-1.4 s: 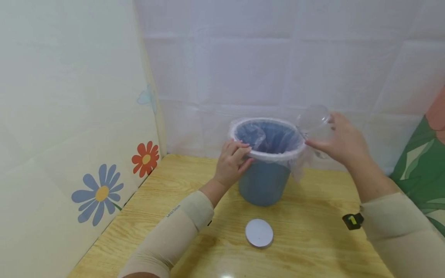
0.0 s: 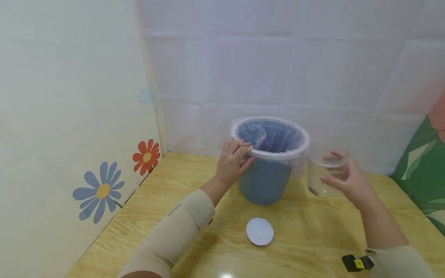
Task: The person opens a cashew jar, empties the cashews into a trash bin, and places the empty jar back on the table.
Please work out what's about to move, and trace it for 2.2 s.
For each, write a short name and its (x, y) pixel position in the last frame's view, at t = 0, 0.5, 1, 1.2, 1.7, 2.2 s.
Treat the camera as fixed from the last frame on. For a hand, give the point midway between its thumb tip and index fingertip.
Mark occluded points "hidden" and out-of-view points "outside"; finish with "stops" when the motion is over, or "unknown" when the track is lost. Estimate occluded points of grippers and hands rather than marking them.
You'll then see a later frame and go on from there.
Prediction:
clear plastic jar: (327, 171) (315, 193) (304, 205) (298, 212) (292, 216) (293, 219)
right hand: (319, 164) (306, 188) (296, 200) (291, 206) (286, 211) (287, 215)

